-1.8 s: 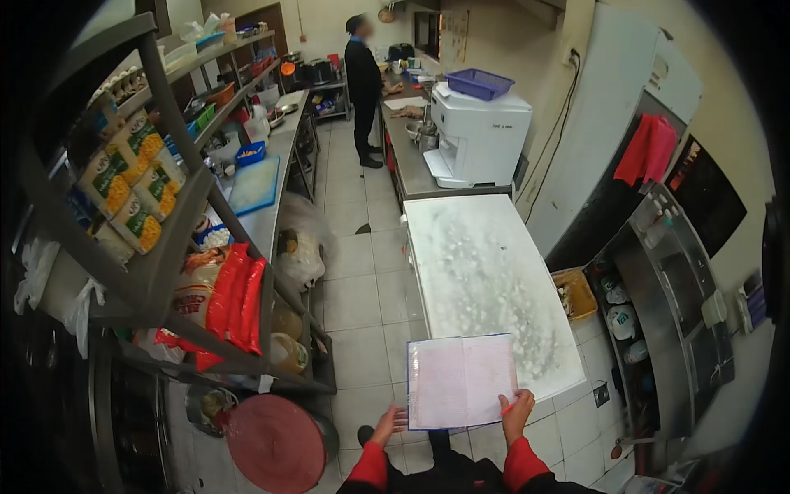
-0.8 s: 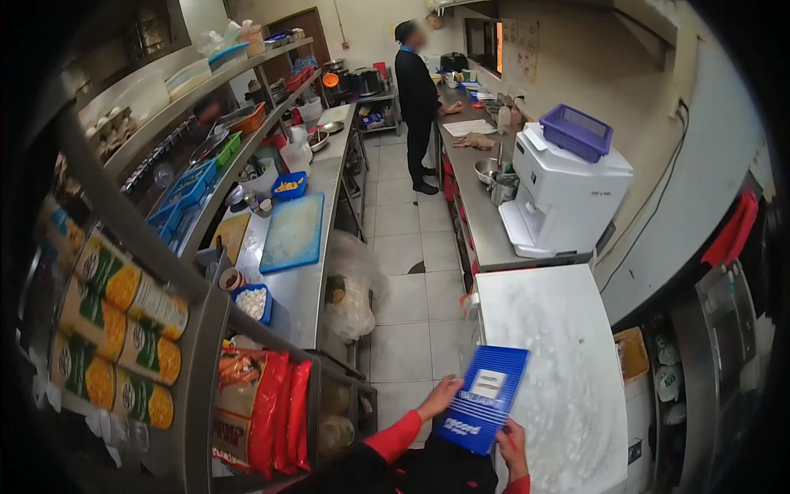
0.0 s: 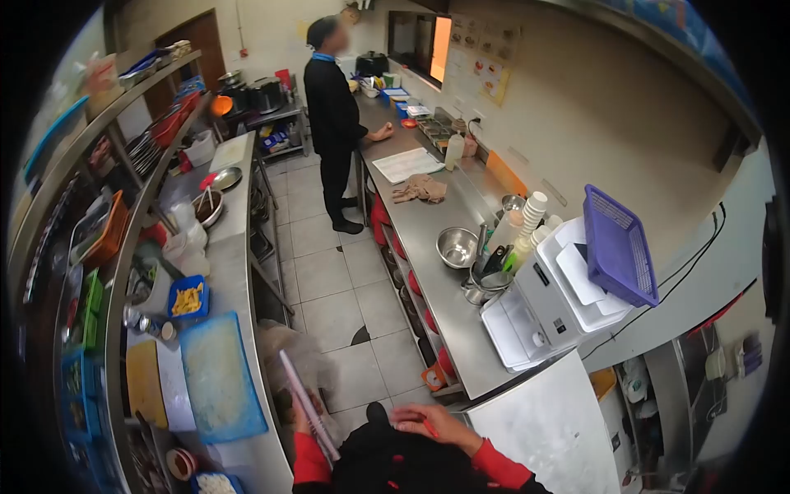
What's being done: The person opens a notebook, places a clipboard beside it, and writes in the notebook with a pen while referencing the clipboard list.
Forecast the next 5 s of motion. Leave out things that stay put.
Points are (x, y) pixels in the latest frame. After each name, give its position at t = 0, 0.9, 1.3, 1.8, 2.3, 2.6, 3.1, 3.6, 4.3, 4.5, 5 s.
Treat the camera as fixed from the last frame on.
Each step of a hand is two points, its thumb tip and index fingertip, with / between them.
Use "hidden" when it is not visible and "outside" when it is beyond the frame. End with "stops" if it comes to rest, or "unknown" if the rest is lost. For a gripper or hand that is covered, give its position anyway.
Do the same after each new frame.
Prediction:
blue record notebook: (309, 405) (435, 206) (427, 191) (426, 186) (436, 175) (442, 186) (429, 179) (428, 187) (430, 183) (428, 191) (432, 181)
red pen: (430, 429) (427, 221) (407, 205) (402, 197) (419, 183) (422, 195) (431, 199) (426, 213) (430, 184) (438, 214) (410, 166)
beige cloth: (420, 189) (420, 189) (425, 181) (419, 188) (411, 175) stops
left hand: (292, 388)/(308, 393) (287, 218)/(288, 219) (420, 185)/(427, 179) (423, 190)/(424, 189) (434, 174)/(440, 176) (439, 184)/(450, 180) (419, 164)/(424, 164) (415, 165)/(419, 164) stops
right hand: (400, 428)/(394, 410) (430, 213)/(435, 216) (415, 200)/(425, 199) (410, 194)/(420, 196) (425, 176)/(435, 181) (428, 190)/(439, 195) (438, 197)/(451, 195) (427, 213)/(438, 213) (432, 178)/(439, 181) (441, 212)/(447, 214) (412, 163)/(419, 163)

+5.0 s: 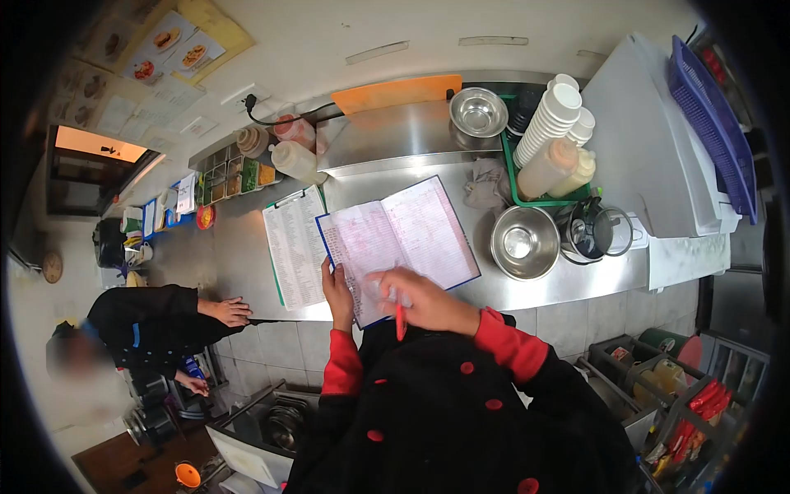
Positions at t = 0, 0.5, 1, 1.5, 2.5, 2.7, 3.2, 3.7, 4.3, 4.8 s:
blue record notebook: (397, 251) (395, 253) (395, 254) (393, 254) (394, 261) (387, 261) (365, 258) (441, 251) (404, 290) (306, 312)
green clipboard with printed list: (296, 247) (296, 247) (296, 247) (296, 247) (296, 247) (296, 247) (296, 247) (307, 247) (304, 285) (278, 352)
red pen: (400, 316) (450, 275) (455, 264) (454, 263) (456, 266) (459, 251) (494, 232) (531, 268) (485, 331) (346, 299)
left hand: (337, 265)/(333, 254) (341, 263)/(336, 253) (371, 296)/(328, 264) (361, 298)/(334, 271) (368, 308)/(351, 293) (369, 319)/(352, 298) (320, 337)/(307, 316) (280, 295)/(276, 293) (281, 330)/(292, 326) (267, 390)/(275, 384)
right hand: (385, 306)/(390, 293) (449, 272)/(456, 251) (457, 262)/(460, 248) (455, 262)/(457, 240) (449, 264)/(459, 250) (451, 243)/(461, 240) (458, 221)/(445, 219) (490, 249)/(494, 236) (440, 300)/(462, 284) (311, 302)/(317, 283)

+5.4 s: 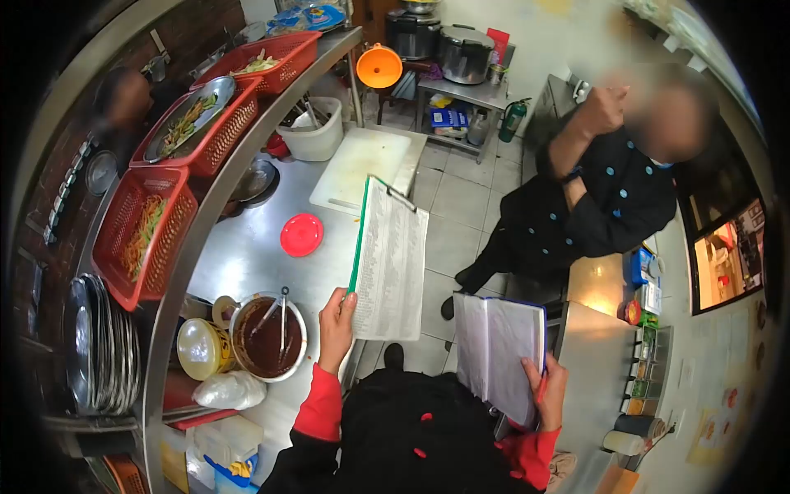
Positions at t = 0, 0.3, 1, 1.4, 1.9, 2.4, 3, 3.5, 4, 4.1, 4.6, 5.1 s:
blue record notebook: (500, 354) (472, 283) (494, 144) (525, 129) (543, 109) (568, 103) (577, 84) (568, 101) (566, 109) stops
green clipboard with printed list: (390, 262) (378, 208) (451, 96) (481, 57) (525, 59) (559, 83) (556, 92) (549, 89) (550, 89) (550, 89) (548, 94) (545, 88)
red pen: (542, 387) (510, 297) (510, 142) (530, 130) (543, 105) (569, 100) (576, 75) (575, 102) (573, 113) stops
left hand: (354, 293)/(357, 300) (335, 238)/(344, 246) (426, 91)/(427, 96) (453, 53)/(453, 56) (504, 48)/(501, 53) (545, 67)/(546, 71) (544, 76)/(543, 77) stops
right hand: (527, 360)/(534, 362) (492, 273)/(501, 279) (502, 130)/(507, 136) (531, 122)/(534, 129) (547, 99)/(549, 107) (573, 97)/(575, 103) (579, 78)/(580, 81) (578, 102)/(577, 106) (576, 113)/(579, 118) stops

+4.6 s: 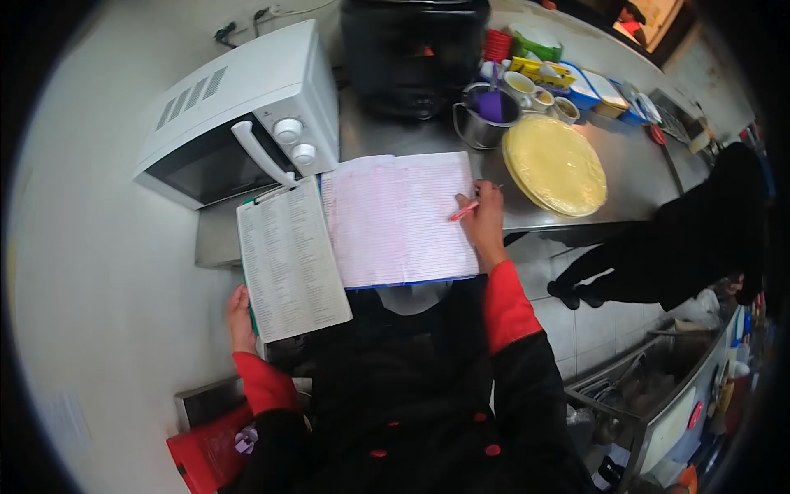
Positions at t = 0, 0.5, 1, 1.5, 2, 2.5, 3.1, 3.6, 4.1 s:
green clipboard with printed list: (293, 261) (292, 275) (271, 296) (361, 259) (335, 257) stops
left hand: (244, 287)/(251, 282) (241, 301)/(248, 296) (208, 322)/(213, 325) (294, 270)/(300, 269) (280, 277)/(289, 277) (277, 261)/(282, 257) (308, 298)/(312, 298) (255, 284)/(261, 283) (275, 200)/(274, 199)

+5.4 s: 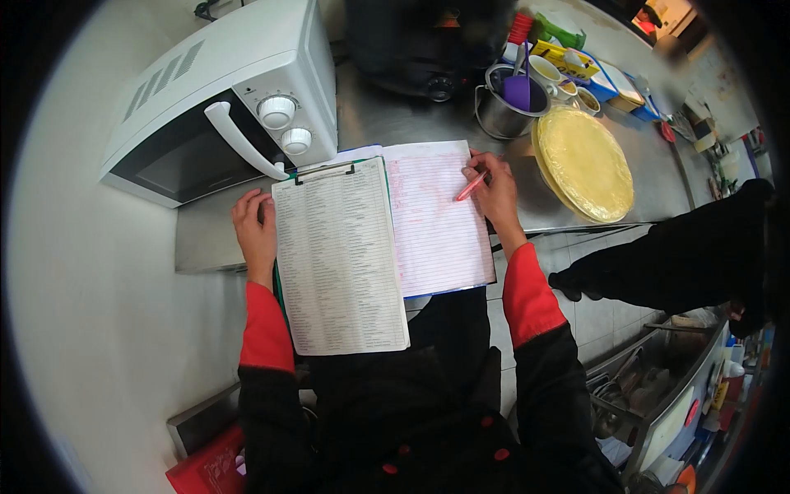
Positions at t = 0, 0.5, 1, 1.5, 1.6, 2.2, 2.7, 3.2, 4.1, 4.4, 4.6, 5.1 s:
red pen: (470, 186) (472, 187) (473, 190) (490, 186) (506, 179) (495, 190) stops
right hand: (465, 171)/(473, 165) (466, 172)/(472, 167) (472, 176)/(478, 173) (481, 163)/(480, 163) (498, 157)/(488, 161) (477, 168)/(479, 168) stops

